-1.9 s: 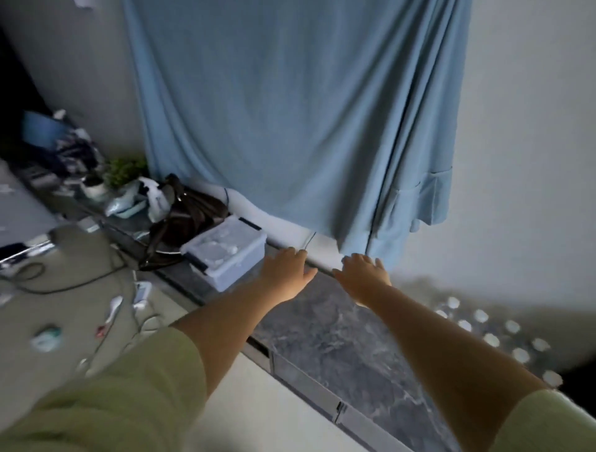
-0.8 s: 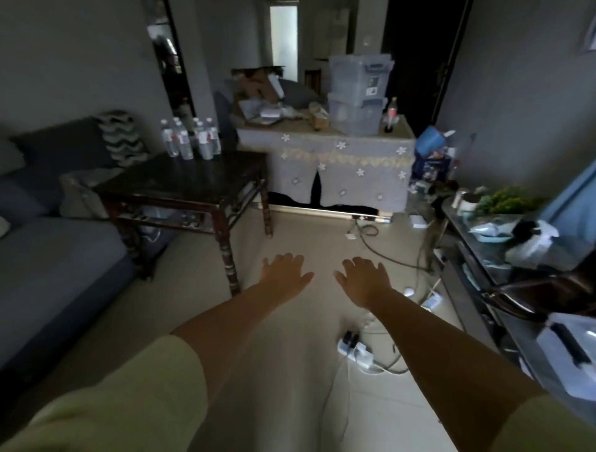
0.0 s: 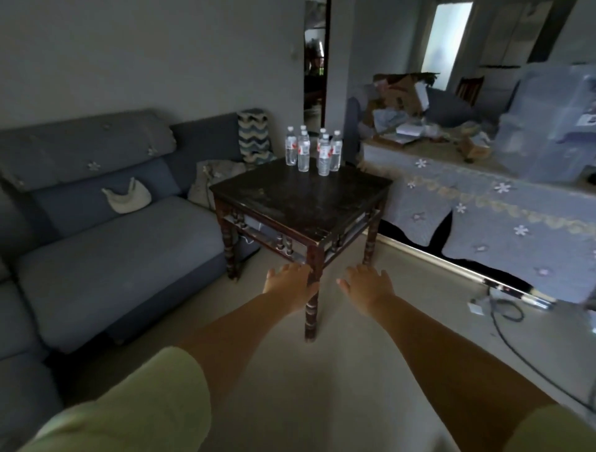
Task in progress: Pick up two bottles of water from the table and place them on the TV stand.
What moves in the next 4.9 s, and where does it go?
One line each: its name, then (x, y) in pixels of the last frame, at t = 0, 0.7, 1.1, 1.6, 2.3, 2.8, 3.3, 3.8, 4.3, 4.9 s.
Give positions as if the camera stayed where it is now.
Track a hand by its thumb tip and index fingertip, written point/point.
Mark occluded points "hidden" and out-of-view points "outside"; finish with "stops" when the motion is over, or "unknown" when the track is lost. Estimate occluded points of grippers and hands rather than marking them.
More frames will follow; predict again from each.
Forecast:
clear water bottle with red label: (304, 153) (304, 153) (304, 153) (304, 153) (304, 152) (306, 155) (323, 163) (359, 185) (404, 249) (481, 359)
clear water bottle with red label: (324, 157) (324, 157) (324, 157) (324, 157) (326, 156) (327, 158) (341, 171) (376, 203) (403, 283) (435, 414)
left hand: (318, 281)/(309, 269) (260, 192)/(254, 190) (277, 180)/(272, 179) (296, 168)/(291, 169) (306, 158)/(298, 152) (309, 159)/(304, 155) (323, 167)/(321, 164) (359, 191)/(359, 190) (398, 256)/(404, 250) (467, 371)/(486, 363)
right hand: (340, 278)/(349, 273) (283, 198)/(293, 200) (297, 180)/(305, 181) (311, 167)/(317, 169) (315, 160)/(332, 156) (318, 159)/(329, 159) (334, 169)/(345, 173) (368, 197)/(381, 204) (397, 274)/(409, 289) (437, 391)/(449, 437)

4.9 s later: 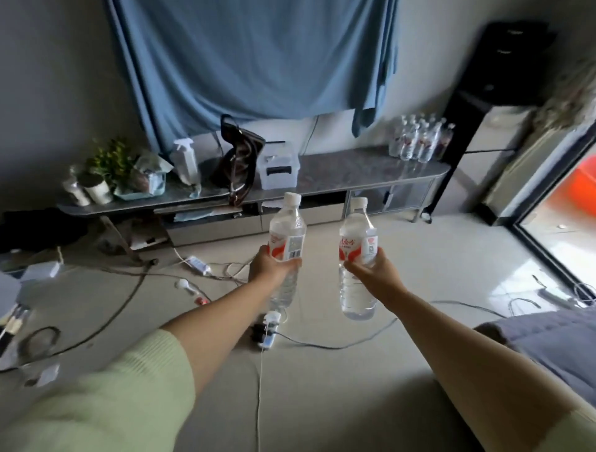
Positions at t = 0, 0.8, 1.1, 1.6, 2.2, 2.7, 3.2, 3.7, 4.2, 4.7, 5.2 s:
clear water bottle with red label: (286, 252) (429, 192) (446, 174) (447, 141) (446, 127) (441, 127) (427, 138) (421, 149) (425, 144) stops
clear water bottle with red label: (358, 259) (488, 197) (495, 183) (496, 145) (489, 124) (475, 122) (452, 137) (445, 147) stops
left hand: (303, 257)/(280, 253) (443, 198)/(424, 195) (458, 181)/(445, 178) (455, 147)/(442, 146) (454, 132)/(442, 135) (448, 132)/(438, 136) (431, 145)/(421, 144) (425, 155)/(415, 154) (429, 150)/(416, 150) (444, 101)/(434, 96) (449, 78)/(438, 81)
right hand: (342, 263)/(356, 254) (473, 200)/(484, 196) (482, 186)/(492, 184) (484, 148)/(491, 148) (480, 128)/(486, 129) (467, 125)/(473, 127) (447, 143)/(452, 142) (439, 153)/(446, 152) (446, 148)/(457, 148) (457, 102)/(459, 100) (458, 78)/(457, 81)

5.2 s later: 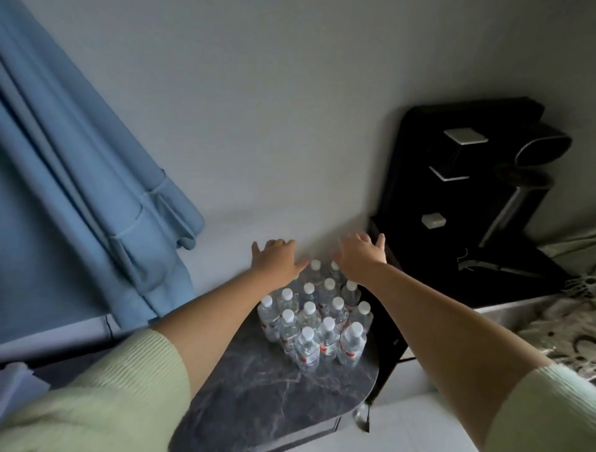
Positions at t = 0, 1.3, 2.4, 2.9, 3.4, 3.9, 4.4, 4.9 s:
right hand: (334, 248)/(341, 243) outside unknown

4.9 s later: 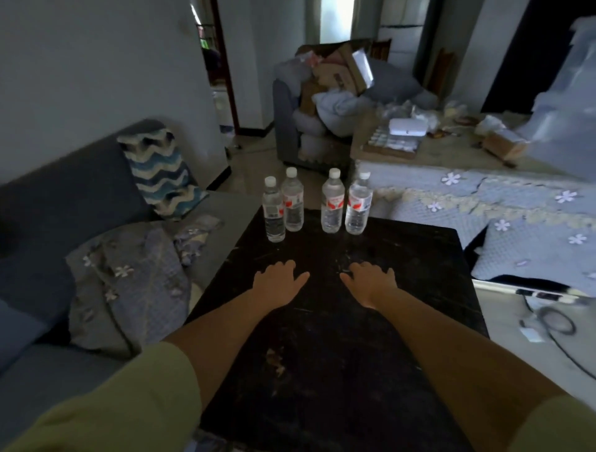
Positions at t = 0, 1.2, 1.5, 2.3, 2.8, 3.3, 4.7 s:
clear water bottle with red label: (332, 202) (336, 199) (335, 202) (313, 260) (344, 295) outside hidden
clear water bottle with red label: (359, 204) (360, 200) (360, 201) (360, 264) (407, 328) outside hidden
left hand: (308, 272)/(292, 266) (346, 214)/(330, 204) (345, 216)/(330, 206) (322, 276)/(310, 263) (352, 317)/(341, 294) outside unknown
right hand: (342, 274)/(351, 270) (345, 216)/(363, 208) (346, 215)/(362, 209) (347, 281)/(367, 271) (384, 340)/(416, 331) outside unknown

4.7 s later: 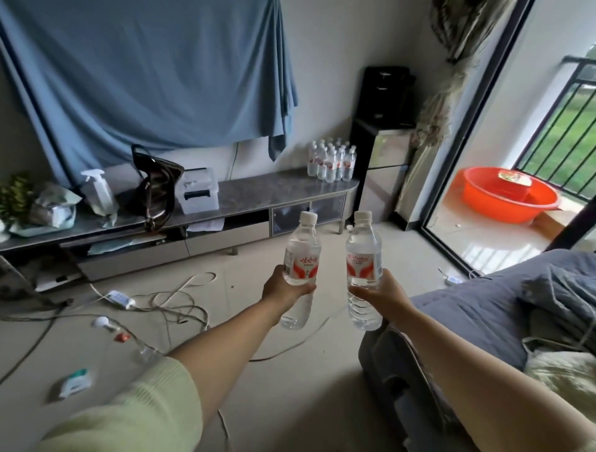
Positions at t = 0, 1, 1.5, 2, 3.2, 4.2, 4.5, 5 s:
clear water bottle with red label: (300, 270) (323, 177) (323, 162) (326, 148) (323, 173) stops
clear water bottle with red label: (363, 271) (357, 176) (356, 158) (356, 141) (345, 171) (343, 177) stops
left hand: (316, 284)/(300, 272) (334, 179)/(329, 178) (330, 162)/(327, 160) (334, 146)/(326, 148) (328, 170)/(321, 168) (327, 151)/(319, 149) (329, 126)/(325, 126) (311, 116)/(307, 117)
right hand: (347, 289)/(358, 278) (349, 183)/(352, 179) (347, 162)/(350, 159) (349, 142)/(351, 144) (336, 169)/(344, 170) (338, 156)/(348, 153) (343, 133)/(348, 134) (320, 122)/(321, 125)

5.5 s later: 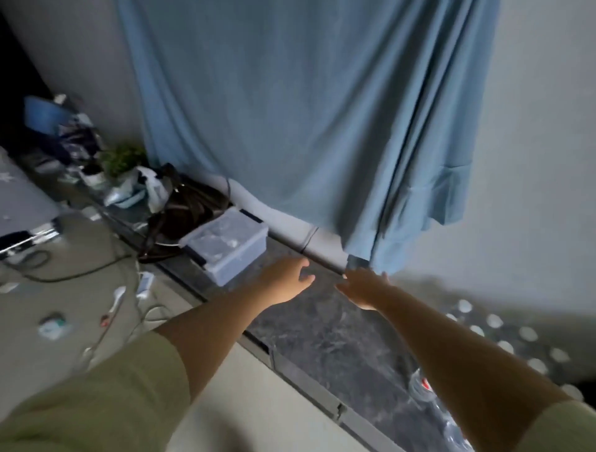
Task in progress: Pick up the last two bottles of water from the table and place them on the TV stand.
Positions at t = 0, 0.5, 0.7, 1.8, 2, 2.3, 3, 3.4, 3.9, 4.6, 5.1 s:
left hand: (312, 274)/(305, 264) (1, 374)/outside outside unknown
right hand: (336, 283)/(344, 278) (63, 342)/(93, 321) outside unknown

